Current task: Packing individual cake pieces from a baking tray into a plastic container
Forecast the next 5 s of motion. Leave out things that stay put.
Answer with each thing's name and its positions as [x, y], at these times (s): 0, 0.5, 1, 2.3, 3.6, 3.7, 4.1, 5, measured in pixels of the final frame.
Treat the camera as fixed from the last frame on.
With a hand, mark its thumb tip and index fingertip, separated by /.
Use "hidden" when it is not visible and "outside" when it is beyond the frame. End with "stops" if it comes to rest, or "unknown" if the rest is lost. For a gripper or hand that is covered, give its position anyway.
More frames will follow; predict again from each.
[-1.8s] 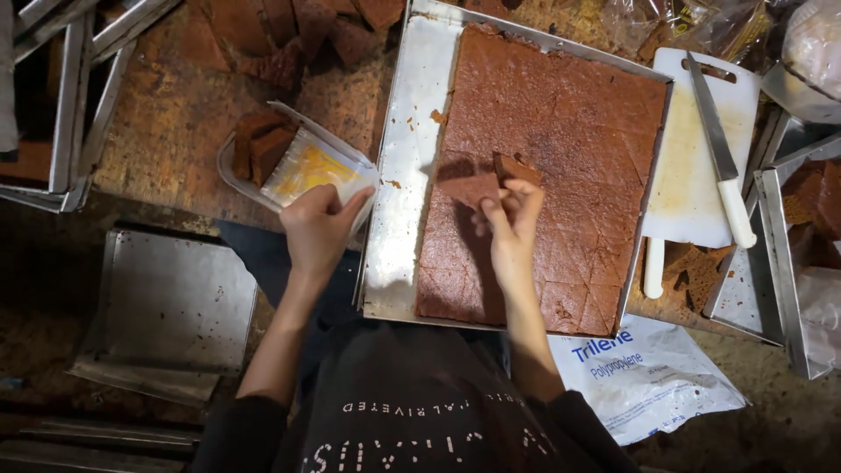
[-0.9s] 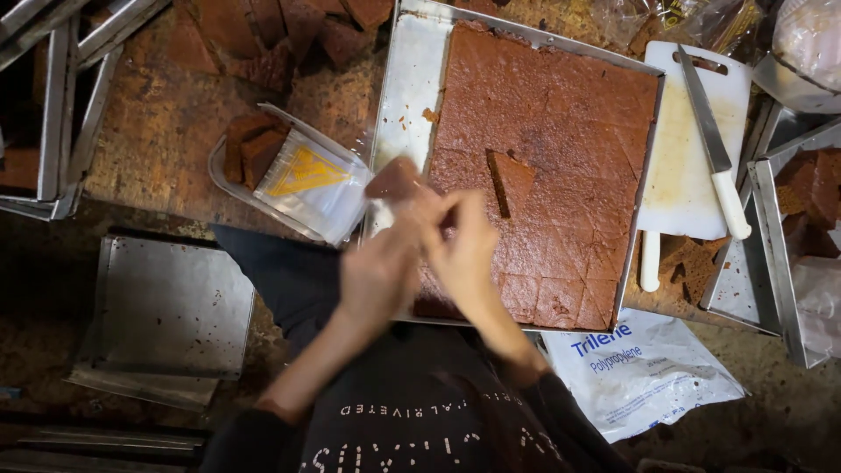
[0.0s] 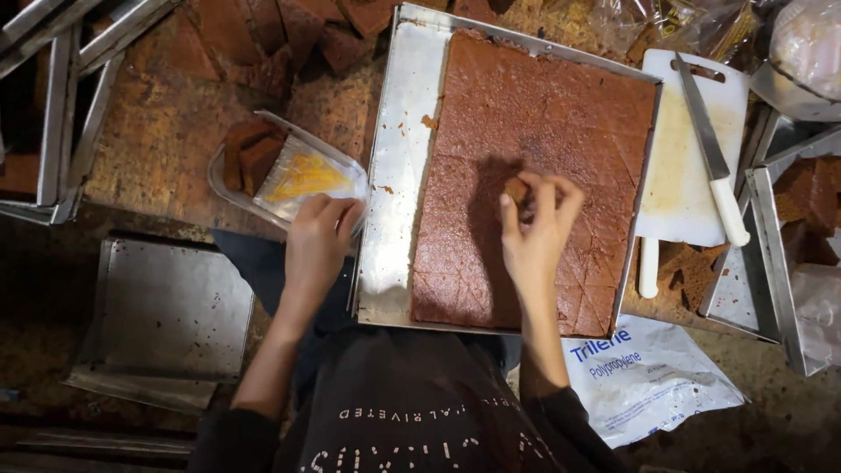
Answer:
triangular brown cake piece: [516, 192] [530, 216] [510, 204] hidden hidden hidden hidden hidden
triangular brown cake piece: hidden hidden hidden [427, 303] [450, 275] [475, 278] [497, 208] [493, 227]
triangular brown cake piece: hidden hidden hidden hidden hidden [456, 271] [469, 200] [466, 208]
clear wrapper with yellow print: hidden hidden hidden hidden hidden hidden [313, 176] [485, 244]
left hand: [368, 206]/[350, 208] [369, 206]/[357, 201] [338, 209]/[333, 201] [378, 217]/[378, 202] [341, 200]/[332, 197] [344, 206]/[336, 191] [334, 204]/[339, 193] [422, 265]/[429, 260]
right hand: [505, 197]/[522, 176] [527, 208]/[557, 199] [532, 214]/[550, 206] [589, 185]/[670, 149] [444, 295]/[439, 286] [467, 290]/[472, 257] [497, 227]/[520, 200] [511, 230]/[524, 177]

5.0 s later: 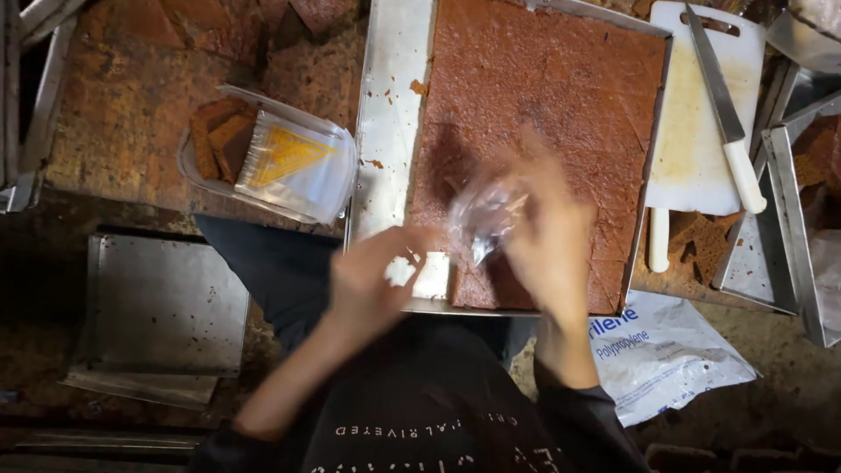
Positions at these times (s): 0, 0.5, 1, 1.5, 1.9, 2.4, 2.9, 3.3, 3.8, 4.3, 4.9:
triangular brown cake piece: [462, 183] [461, 188] [405, 196] [398, 217] [487, 144] hidden hidden hidden hidden hidden hidden
triangular brown cake piece: [425, 232] [425, 232] hidden hidden hidden [422, 220] [426, 219] [493, 203] [379, 193] [417, 185] hidden
clear wrapper with yellow print: [294, 163] [294, 156] [291, 155] [371, 166] [496, 161] hidden hidden hidden hidden hidden hidden
clear wrapper with yellow print: hidden hidden hidden hidden [288, 159] [295, 158] [295, 161] [294, 155] [298, 161] [423, 204] hidden
left hand: [416, 245]/[424, 238] [359, 172]/[320, 204] [325, 191]/[332, 170] [384, 200]/[409, 163] [422, 233]/[428, 220] [355, 193]/[340, 193] [354, 182]/[329, 196] [323, 181]/[317, 179] [350, 202]/[354, 156] [461, 286]/[481, 268] [352, 162]/[323, 199]
right hand: [512, 200]/[524, 138] [453, 207]/[470, 171] [424, 231]/[426, 214] [400, 221]/[396, 220] [528, 149]/[563, 112] [402, 254]/[404, 227] [425, 248]/[435, 227] [497, 203]/[510, 185] [383, 227]/[397, 195] [448, 218]/[453, 178] [439, 227]/[434, 191]

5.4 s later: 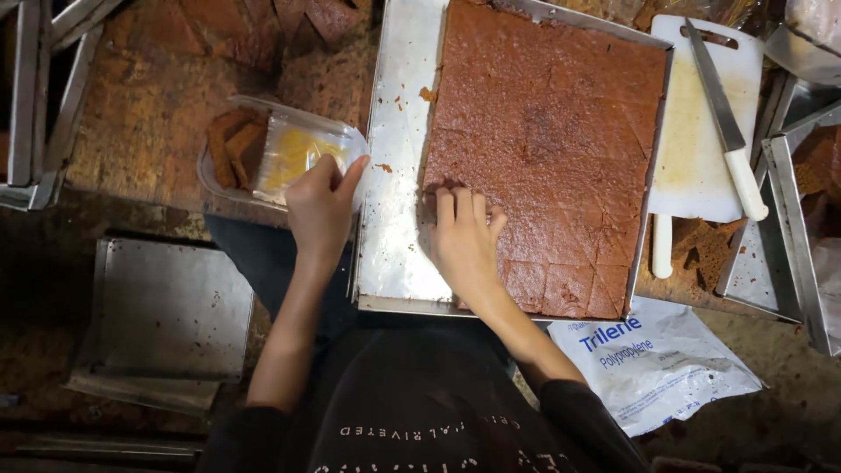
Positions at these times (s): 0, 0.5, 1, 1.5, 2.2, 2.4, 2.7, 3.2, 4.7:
triangular brown cake piece: [444, 205] [432, 225] [433, 199] [372, 196] hidden hidden hidden hidden hidden
triangular brown cake piece: hidden hidden hidden [437, 167] [437, 167] [435, 172] [434, 177] [396, 218] [411, 178]
clear wrapper with yellow print: hidden hidden hidden hidden hidden hidden [295, 166] [301, 163] [413, 191]
left hand: [368, 165]/[341, 190] [346, 159]/[329, 184] [340, 199]/[348, 182] [347, 196]/[356, 145] [378, 196]/[377, 175] [320, 171]/[315, 186] [339, 192]/[331, 187] [348, 188]/[315, 211] [424, 259]/[440, 247]
right hand: [435, 228]/[441, 195] [429, 247]/[443, 221] [459, 219]/[473, 199] [389, 219]/[384, 206] [576, 125]/[630, 68] [442, 171]/[458, 125] [427, 198]/[422, 150] [408, 243]/[383, 189] [437, 193]/[437, 158]

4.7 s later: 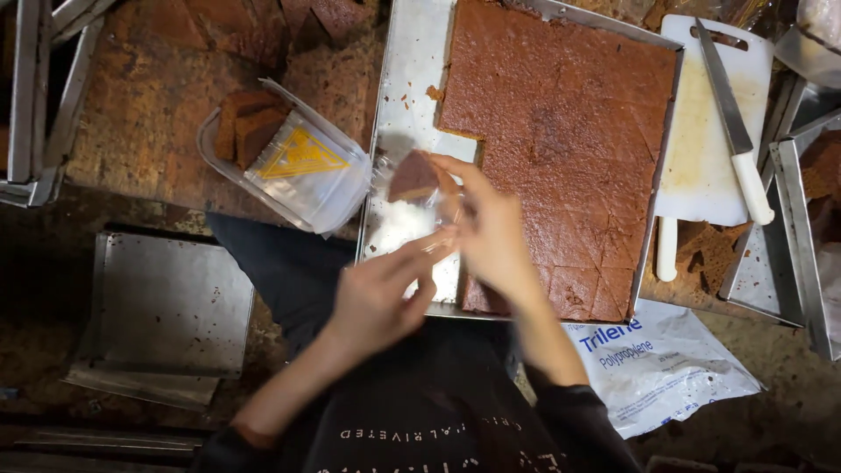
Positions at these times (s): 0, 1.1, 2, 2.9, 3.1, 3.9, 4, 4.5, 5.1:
triangular brown cake piece: hidden hidden hidden hidden hidden hidden hidden [463, 93] [498, 103]
left hand: [432, 261]/[449, 249] [355, 196]/[340, 197] [325, 198]/[332, 187] [359, 189]/[353, 184] [357, 189]/[331, 207] [333, 199]/[329, 190] [333, 198]/[332, 182] [333, 196]/[338, 178] [326, 196]/[344, 178]
right hand: [445, 194]/[446, 159] [457, 209]/[464, 177] [475, 203]/[486, 183] [532, 85]/[559, 30] [434, 129]/[444, 75] [445, 136]/[458, 71] [446, 135]/[455, 72] [437, 114]/[457, 83] [475, 134]/[501, 90]

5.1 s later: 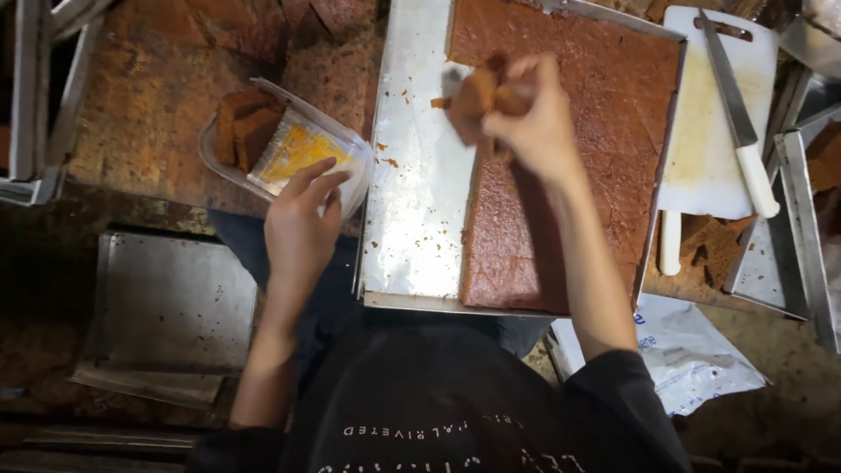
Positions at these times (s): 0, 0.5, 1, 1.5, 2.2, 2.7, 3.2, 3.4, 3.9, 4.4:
triangular brown cake piece: [499, 100] [470, 187] [415, 184] hidden hidden hidden hidden hidden hidden hidden
triangular brown cake piece: [469, 108] [410, 185] [404, 189] [398, 192] [433, 186] [385, 184] [448, 191] [427, 195] [514, 74] hidden
clear wrapper with yellow print: [307, 155] [303, 154] [412, 190] hidden hidden hidden hidden hidden hidden hidden
clear wrapper with yellow print: hidden hidden [302, 161] [304, 159] [303, 155] [307, 151] [355, 126] [390, 125] [508, 95] hidden
left hand: [329, 194]/[347, 176] [335, 198]/[351, 171] [426, 245]/[464, 223] [358, 190]/[335, 199] [330, 189]/[328, 182] [384, 195]/[384, 138] [390, 184]/[422, 145] [402, 178]/[429, 139] [411, 210]/[426, 194] [358, 180]/[332, 199]
right hand: [477, 131]/[503, 87] [468, 215]/[494, 187] [435, 198]/[447, 172] [415, 201]/[410, 172] [416, 205]/[418, 184] [409, 218]/[409, 177] [457, 208]/[488, 182] [431, 227]/[440, 183] [544, 108]/[563, 56] [434, 61]/outside

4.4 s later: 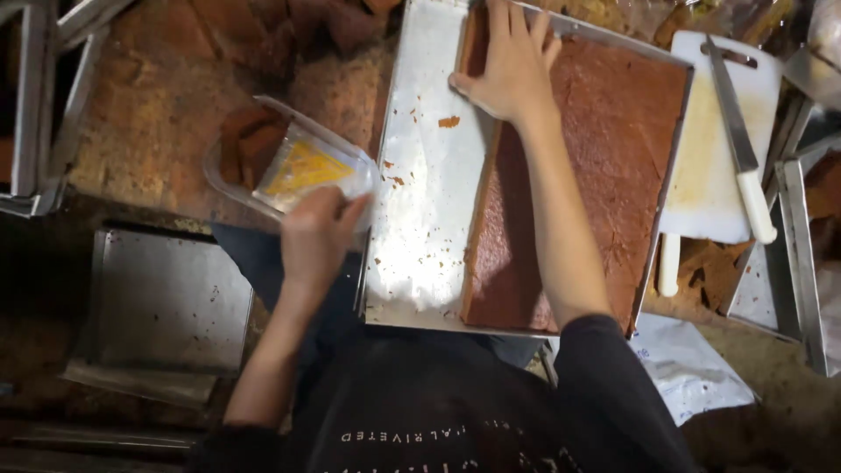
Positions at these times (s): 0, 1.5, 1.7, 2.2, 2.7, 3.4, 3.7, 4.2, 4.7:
triangular brown cake piece: hidden [388, 221] [412, 199] hidden hidden hidden hidden hidden hidden
triangular brown cake piece: [476, 53] [450, 170] [450, 170] [436, 158] [446, 217] [463, 196] [390, 229] [394, 218] [439, 209]
clear wrapper with yellow print: [311, 168] [326, 182] [422, 210] hidden hidden hidden hidden hidden hidden
clear wrapper with yellow print: hidden hidden [313, 185] [313, 176] [314, 175] [317, 172] [318, 176] [318, 178] [452, 228]
left hand: [366, 200]/[339, 218] [373, 224]/[397, 190] [432, 266]/[465, 245] [366, 204]/[341, 217] [373, 197]/[353, 204] [343, 208]/[356, 193] [352, 228]/[365, 179] [352, 220]/[372, 170] [462, 309]/[491, 293]
right hand: [445, 83]/outside [403, 227]/[402, 215] [449, 191]/[447, 178] [437, 184]/[442, 145] [447, 218]/[452, 195] [481, 219]/[487, 191] [430, 247]/[430, 215] [404, 247]/[416, 234] [452, 228]/[465, 201]

